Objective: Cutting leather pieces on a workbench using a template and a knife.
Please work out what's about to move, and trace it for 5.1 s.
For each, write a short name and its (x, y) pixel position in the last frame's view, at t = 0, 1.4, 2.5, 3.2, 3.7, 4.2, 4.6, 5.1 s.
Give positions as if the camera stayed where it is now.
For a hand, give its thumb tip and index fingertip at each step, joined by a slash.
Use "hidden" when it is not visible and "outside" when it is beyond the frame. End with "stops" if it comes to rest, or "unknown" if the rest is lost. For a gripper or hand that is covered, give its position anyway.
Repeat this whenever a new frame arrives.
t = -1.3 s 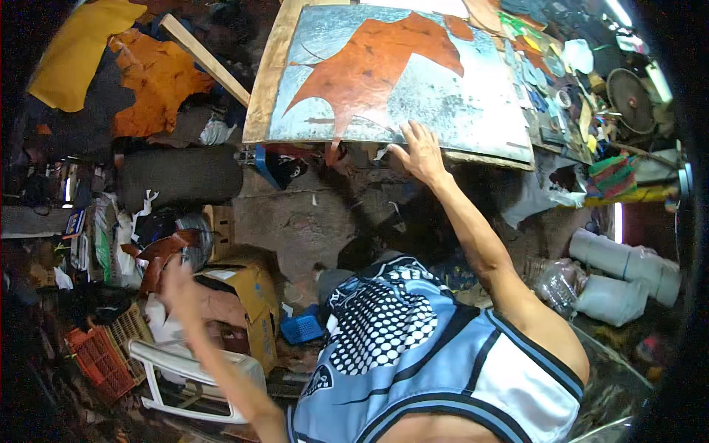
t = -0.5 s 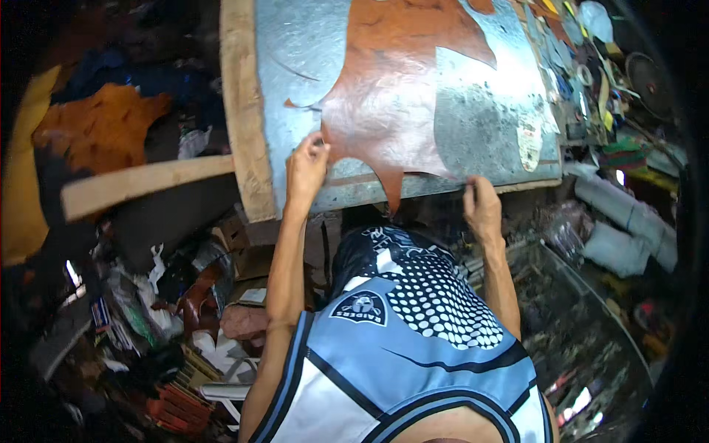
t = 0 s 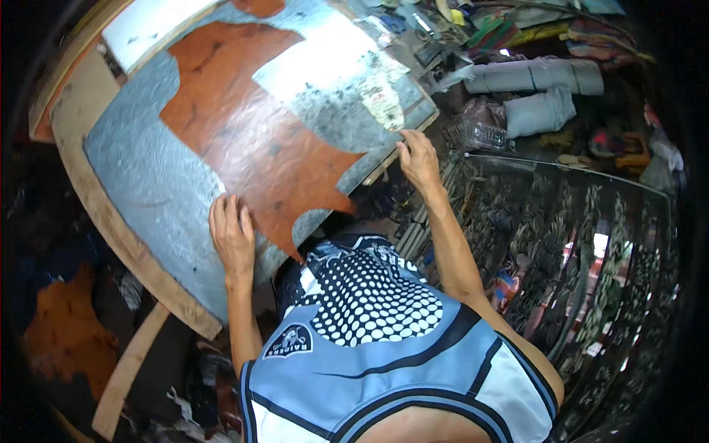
large brown leather hide: (246, 127) (236, 136) (236, 136) (235, 141) (224, 129) (219, 128) (224, 119) (180, 121)
gray oval template: (382, 105) (382, 105) (410, 76) (326, 130) (350, 121) (353, 126) (352, 127) (331, 127)
brass-collared cutting knife: hidden (451, 30) (448, 79) (371, 123) (389, 116) (390, 121) (388, 120) (369, 118)
left hand: (247, 211)/(232, 196) (243, 159)/(208, 140) (264, 264)/(242, 249) (245, 229)/(224, 219) (250, 248)/(223, 239) (175, 165)/(158, 161) (159, 98)/(143, 101) (147, 27)/(152, 34)
right hand: (398, 143)/(400, 133) (438, 32)/(438, 34) (430, 83)/(433, 78) (355, 133)/(349, 111) (374, 120)/(373, 107) (378, 120)/(376, 108) (375, 123)/(372, 112) (368, 123)/(364, 111)

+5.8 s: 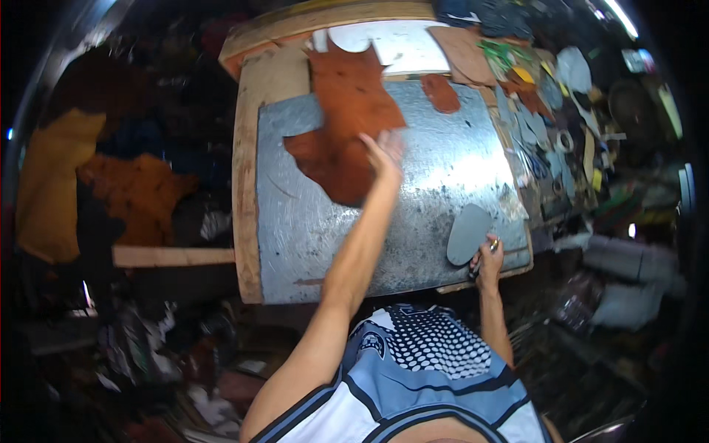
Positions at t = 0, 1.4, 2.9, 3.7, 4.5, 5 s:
large brown leather hide: (349, 120) (399, 198) (420, 203) (412, 203) (412, 193) (412, 193)
gray oval template: (469, 234) (466, 236) (477, 266) (450, 240) (377, 230) (373, 230)
brass-collared cutting knife: (491, 249) (493, 248) (506, 275) (482, 235) (408, 220) (401, 232)
left hand: (363, 133)/(387, 131) (346, 250)/(328, 230) (355, 236)/(339, 220) (391, 288)/(383, 267) (366, 264)/(351, 234) (365, 265)/(355, 234)
right hand: (483, 244)/(487, 236) (482, 243)/(486, 235) (494, 270)/(497, 267) (471, 236)/(471, 233) (397, 223)/(396, 220) (399, 237)/(398, 219)

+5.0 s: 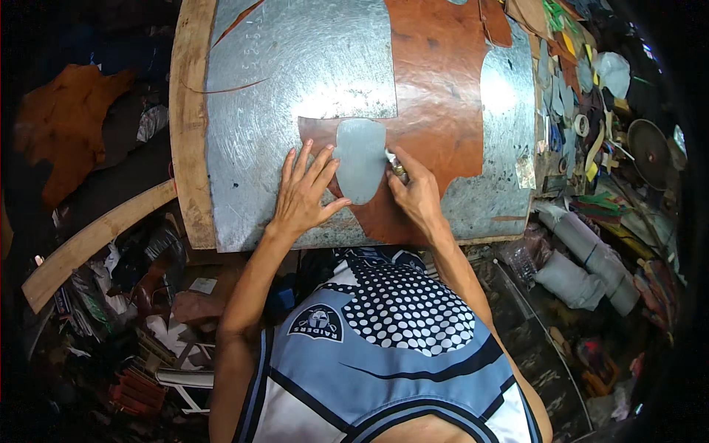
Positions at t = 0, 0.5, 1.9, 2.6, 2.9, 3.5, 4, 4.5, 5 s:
gray oval template: (360, 159) (353, 155) (479, 158) (402, 156) (397, 149) (394, 153) (394, 155) (380, 158) (388, 143)
brass-collared cutting knife: (397, 168) (448, 189) (498, 224) (428, 178) (407, 170) (401, 175) (407, 169) (394, 182) (400, 170)
left hand: (345, 202)/(335, 162) (341, 197)/(332, 158) (357, 223)/(355, 205) (334, 176)/(323, 151) (353, 184)/(354, 179) (341, 191)/(344, 189) (338, 189)/(338, 182) (316, 175)/(301, 150) (324, 139)/(320, 111)
right hand: (394, 174)/(395, 150) (431, 183)/(429, 182) (487, 203)/(485, 186) (415, 164)/(411, 161) (391, 156)/(387, 158) (384, 163)/(380, 168) (392, 162)/(390, 163) (387, 187)/(395, 157) (391, 178)/(407, 147)

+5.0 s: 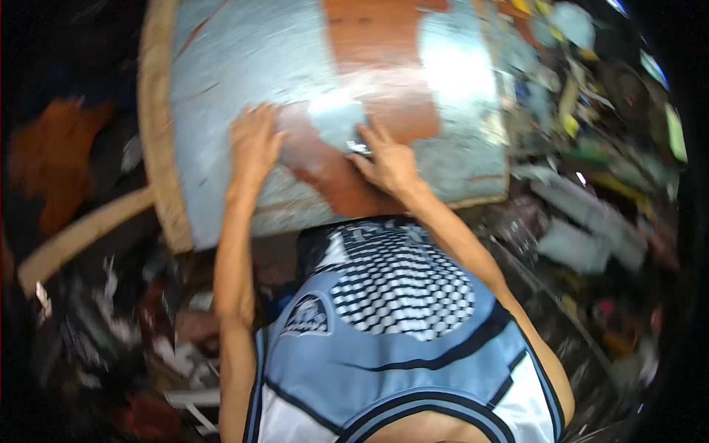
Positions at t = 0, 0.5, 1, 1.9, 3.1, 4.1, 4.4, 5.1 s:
large brown leather hide: (379, 89) (351, 106) (373, 106) (366, 104) stops
gray oval template: (338, 120) (389, 85) stops
brass-collared cutting knife: (360, 147) hidden hidden (338, 139) (324, 149) (321, 149) (322, 150) (339, 167)
small pale angular template: (494, 128) (494, 128) (498, 131) (293, 141) (280, 145) (276, 147) (276, 148) (284, 160)
left hand: (280, 130)/(272, 104) (264, 114)/(258, 113) (281, 120)/(277, 118) (294, 143)/(279, 99) (287, 165)/(269, 133) (285, 167)/(267, 134) (286, 166)/(269, 134) (310, 142)/(293, 136)
right hand: (352, 156)/(363, 124) (463, 122)/(483, 118) (498, 132)/(509, 129) (332, 145)/(339, 116) (325, 153)/(313, 129) (322, 156)/(311, 130) (324, 156)/(314, 130) (345, 173)/(335, 155)

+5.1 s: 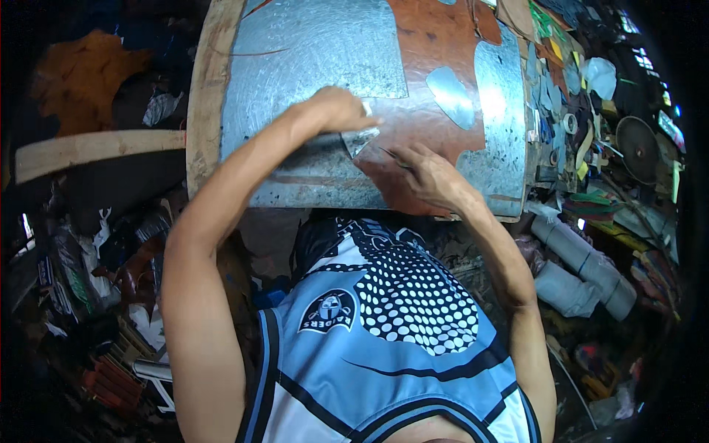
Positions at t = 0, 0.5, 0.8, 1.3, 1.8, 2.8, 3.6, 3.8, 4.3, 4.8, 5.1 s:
brass-collared cutting knife: (399, 158) (343, 116) (340, 113) (344, 122) (352, 149) (385, 181) (352, 105) (358, 107) (383, 108) (384, 116) (379, 118)
left hand: (375, 128)/(354, 120) (411, 128)/(376, 106) (409, 127)/(373, 103) (411, 128)/(372, 109) (352, 125)/(352, 122) (350, 139)/(356, 120) (347, 150)/(350, 125) (347, 151)/(350, 127) (345, 153)/(349, 128) (348, 151)/(360, 122) (349, 151)/(362, 120)
right hand: (404, 165)/(396, 146) (342, 125)/(341, 113) (339, 122)/(339, 109) (344, 129)/(343, 117) (357, 151)/(354, 139) (390, 187)/(387, 169) (355, 106)/(347, 96) (364, 109)/(355, 100) (391, 108)/(384, 101) (388, 123)/(386, 109) (382, 125)/(382, 112)

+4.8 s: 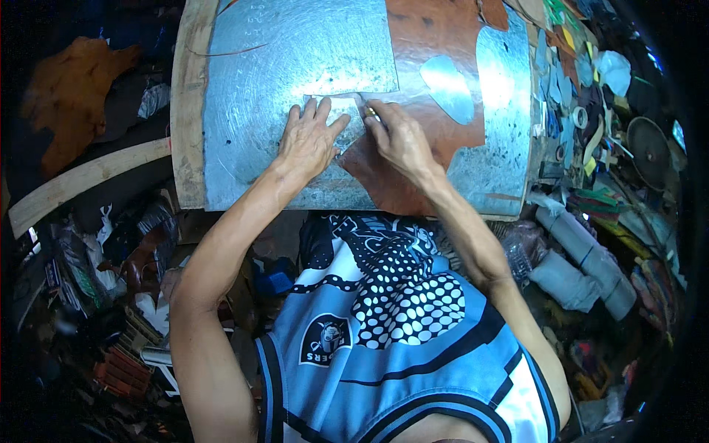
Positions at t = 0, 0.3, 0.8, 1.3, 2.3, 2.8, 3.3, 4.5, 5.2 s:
brass-collared cutting knife: (370, 112) (365, 114) (374, 141) (388, 148) (352, 147) (379, 125) (385, 117) (411, 142) (446, 144)
small pale angular template: (345, 121) (345, 121) (345, 121) (345, 121) (345, 121) (345, 121) (345, 121) (371, 115) (422, 155)
left hand: (334, 148)/(346, 117) (335, 148)/(348, 116) (335, 148)/(349, 116) (332, 144)/(343, 113) (328, 134)/(340, 110) (324, 134)/(340, 114) (330, 136)/(343, 112) (352, 100)/(351, 75) (393, 124)/(387, 93)
right hand: (374, 120)/(372, 104) (368, 121)/(368, 107) (378, 148)/(376, 133) (390, 154)/(386, 139) (366, 142)/(351, 140) (392, 122)/(375, 120) (396, 118)/(381, 115) (396, 145)/(409, 128) (429, 145)/(425, 141)

